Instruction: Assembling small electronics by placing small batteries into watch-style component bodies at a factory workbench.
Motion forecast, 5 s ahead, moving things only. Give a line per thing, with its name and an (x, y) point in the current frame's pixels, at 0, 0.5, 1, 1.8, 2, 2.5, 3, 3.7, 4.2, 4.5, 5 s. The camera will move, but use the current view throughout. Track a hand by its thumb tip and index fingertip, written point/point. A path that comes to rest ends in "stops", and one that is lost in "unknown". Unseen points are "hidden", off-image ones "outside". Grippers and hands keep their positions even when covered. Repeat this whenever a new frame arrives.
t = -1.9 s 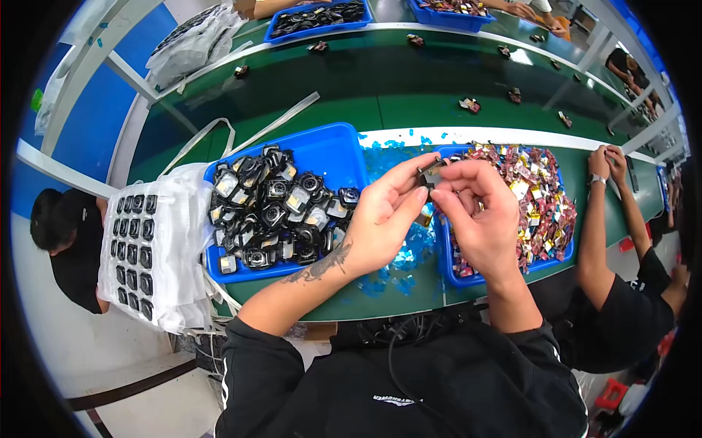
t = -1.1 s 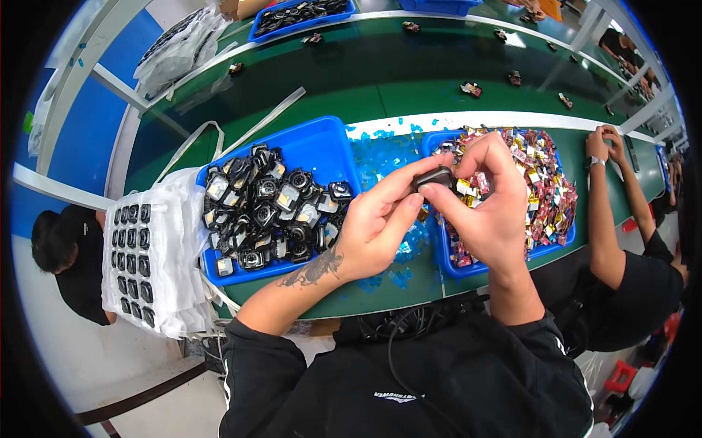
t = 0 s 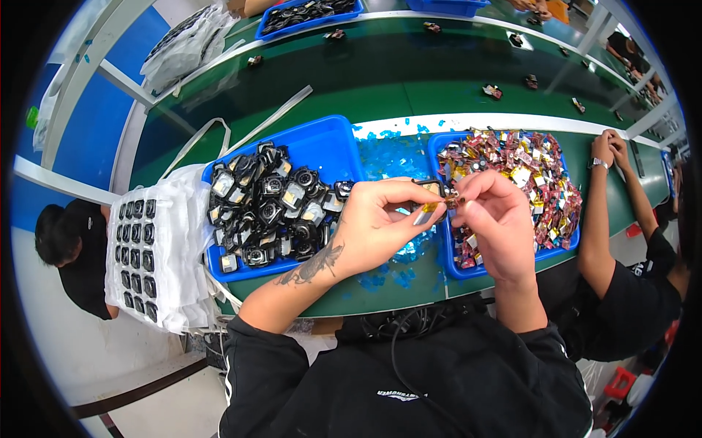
black watch case: (429, 189) (427, 186) (435, 179) (394, 91) (398, 98) (435, 87) stops
red circuit board with battery: (439, 205) (438, 191) (439, 188) (389, 93) (393, 100) (432, 85) stops
black watch case: hidden hidden hidden hidden hidden (377, 150) (423, 179) (427, 174) (422, 175) (426, 181) (419, 181)
red circuit board with battery: hidden hidden hidden hidden hidden hidden hidden (461, 199) (448, 209) (451, 205) (443, 204)
left hand: (435, 214)/(444, 201) (429, 205)/(441, 166) (430, 201)/(436, 156) (330, 179)/(318, 150) (310, 205)/(298, 182) (378, 146)/(366, 139) (425, 176)/(423, 165) (446, 191)/(454, 194) (441, 204)/(443, 201) (453, 221)/(449, 209) (445, 211)/(440, 204)
right hand: (463, 207)/(466, 196) (443, 196)/(459, 175) (444, 193)/(462, 177) (405, 101)/(406, 73) (400, 107)/(405, 82) (381, 159)/(382, 149) (448, 177)/(449, 155) (472, 205)/(473, 193) (460, 186)/(454, 175) (452, 195)/(456, 193) (448, 195)/(447, 187)

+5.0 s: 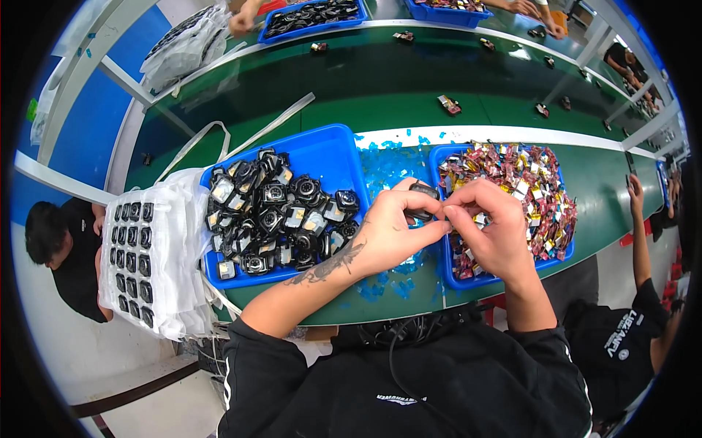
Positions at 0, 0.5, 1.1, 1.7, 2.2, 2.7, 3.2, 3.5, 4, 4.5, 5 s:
black watch case: (423, 195) (420, 189) (416, 208) (424, 194) (416, 178) (439, 187) (445, 179) (440, 177) (442, 181) (449, 193) (434, 173)
red circuit board with battery: (446, 219) (446, 217) (445, 212) (429, 216) (424, 217) (445, 217) (445, 208) (443, 205) (447, 210) (456, 219) (450, 224)
left hand: (448, 225)/(443, 218) (442, 223)/(437, 213) (440, 224)/(446, 211) (424, 199)/(421, 173) (401, 183)/(407, 162) (432, 191)/(444, 173) (433, 200)/(440, 167) (428, 197)/(436, 163) (432, 202)/(442, 169) (433, 202)/(444, 164) (417, 204)/(443, 181)
right hand: (451, 210)/(451, 202) (452, 206)/(457, 202) (448, 212)/(441, 189) (439, 217)/(438, 208) (430, 214)/(423, 206) (443, 203)/(450, 196) (453, 192)/(457, 185) (445, 193)/(449, 184) (447, 195)/(452, 190) (445, 207)/(468, 176) (451, 209)/(461, 207)

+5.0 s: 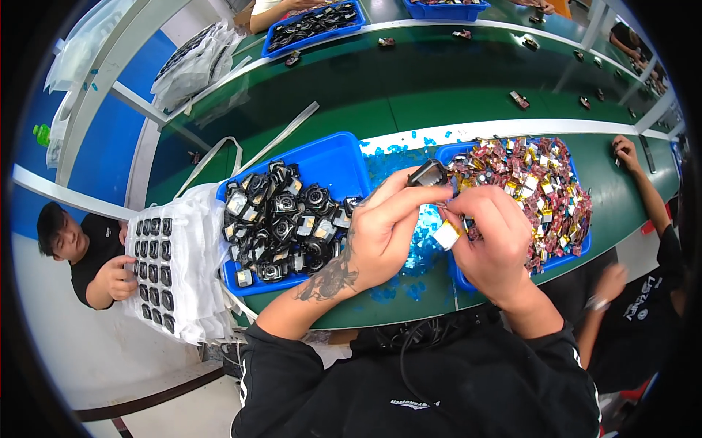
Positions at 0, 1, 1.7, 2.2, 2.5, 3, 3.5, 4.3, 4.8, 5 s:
black watch case: (429, 176) (435, 204) (436, 198) (440, 188) (434, 178) (424, 100) (452, 98) stops
red circuit board with battery: (448, 227) (436, 215) (442, 199) (432, 200) (424, 186) (419, 100) (447, 97) stops
left hand: (416, 209)/(440, 183) (439, 230)/(444, 219) (438, 220)/(446, 181) (435, 213)/(436, 167) (421, 205)/(406, 155) outside/(220, 427) (198, 217)/(192, 191) (284, 183)/(262, 161) (267, 190)/(257, 169) (261, 189)/(256, 171)
right hand: (451, 211)/(459, 209) (463, 223)/(465, 224) (452, 209)/(461, 192) (453, 200)/(466, 173) (443, 187)/(447, 151) (421, 107)/(428, 90) (462, 78)/(461, 74) (584, 237)/(593, 219) (577, 232)/(588, 209) (573, 225)/(588, 207)

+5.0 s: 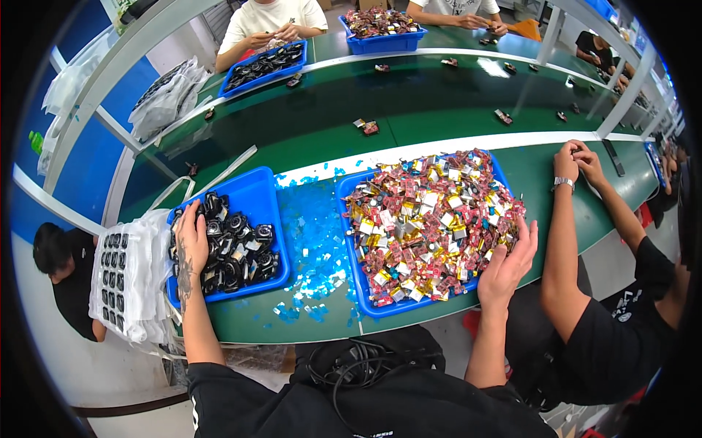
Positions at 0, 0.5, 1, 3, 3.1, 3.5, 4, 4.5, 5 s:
black watch case: hidden hidden hidden (286, 269) (289, 271) (288, 250) (313, 250) stops
red circuit board with battery: hidden hidden hidden (284, 287) (289, 288) (305, 279) (305, 281) (292, 270) (296, 281)
left hand: (199, 218)/(196, 202) (203, 217)/(197, 203) (190, 216)/(187, 206) (303, 262)/(312, 264) (306, 269)/(315, 269) (285, 255)/(274, 234) (299, 266)/(309, 237) (307, 265)/(315, 238) (308, 271)/(313, 242)
right hand: (502, 242)/(523, 220) (415, 307)/(453, 266) (412, 295)/(435, 262) (330, 258)/(316, 241) (325, 260)/(310, 245) (325, 272)/(315, 266) (318, 268)/(310, 259) (320, 262)/(315, 251) (322, 262)/(320, 258)

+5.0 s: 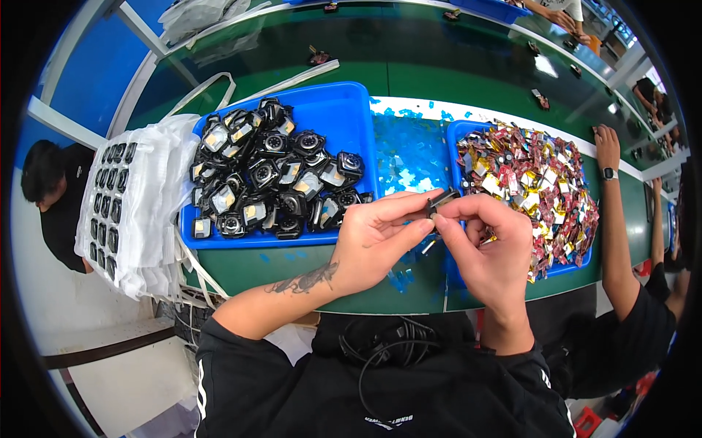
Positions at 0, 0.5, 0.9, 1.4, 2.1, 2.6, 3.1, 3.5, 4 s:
black watch case: (443, 201) (450, 213) (439, 187) (430, 210) (435, 208) (409, 204) (443, 65) (495, 91) (495, 91)
red circuit board with battery: (431, 241) (433, 250) (431, 226) (446, 246) (456, 204) (434, 205) (434, 65) (493, 87) (493, 87)
black watch case: hidden hidden hidden hidden hidden hidden hidden (354, 143) (369, 154)
left hand: (425, 227)/(435, 190) (420, 233)/(432, 199) (410, 205)/(422, 176) (420, 229)/(429, 213) (425, 226)/(434, 191) (420, 219)/(419, 177) (360, 181)/(365, 154) (342, 128)/(355, 131) (371, 156)/(370, 120)
right hand: (445, 219)/(448, 214) (438, 223)/(474, 230) (438, 236)/(446, 217) (455, 226)/(453, 217) (448, 215)/(470, 193) (432, 214)/(456, 180) (438, 85)/(447, 62) (475, 94)/(476, 86) (496, 132)/(495, 128)

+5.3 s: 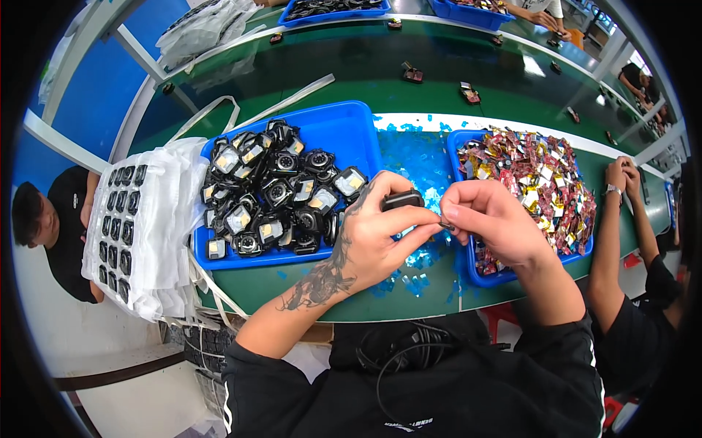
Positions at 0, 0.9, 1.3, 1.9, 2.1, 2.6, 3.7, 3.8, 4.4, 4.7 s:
black watch case: (403, 201) (393, 193) (400, 193) (431, 193) (433, 192) (443, 192) (444, 197) (443, 200) (429, 184) (429, 204)
red circuit board with battery: (444, 226) (425, 228) (435, 215) (438, 216) (450, 228) (454, 245) (440, 246) (441, 249) (435, 235) (441, 236)
left hand: (430, 231)/(431, 217) (426, 225)/(424, 213) (429, 219)/(428, 214) (424, 213)/(429, 179) (425, 211)/(430, 178) (432, 215)/(439, 180) (431, 221)/(440, 185) (430, 223)/(440, 190) (414, 213)/(437, 197) (425, 230)/(438, 207)
right hand: (445, 209)/(444, 222) (455, 202)/(454, 192) (441, 214)/(439, 202) (440, 204)/(440, 194) (440, 210)/(442, 201) (448, 213)/(451, 206) (443, 213)/(448, 208) (443, 213)/(453, 212) (447, 226)/(454, 218) (455, 237)/(456, 227)

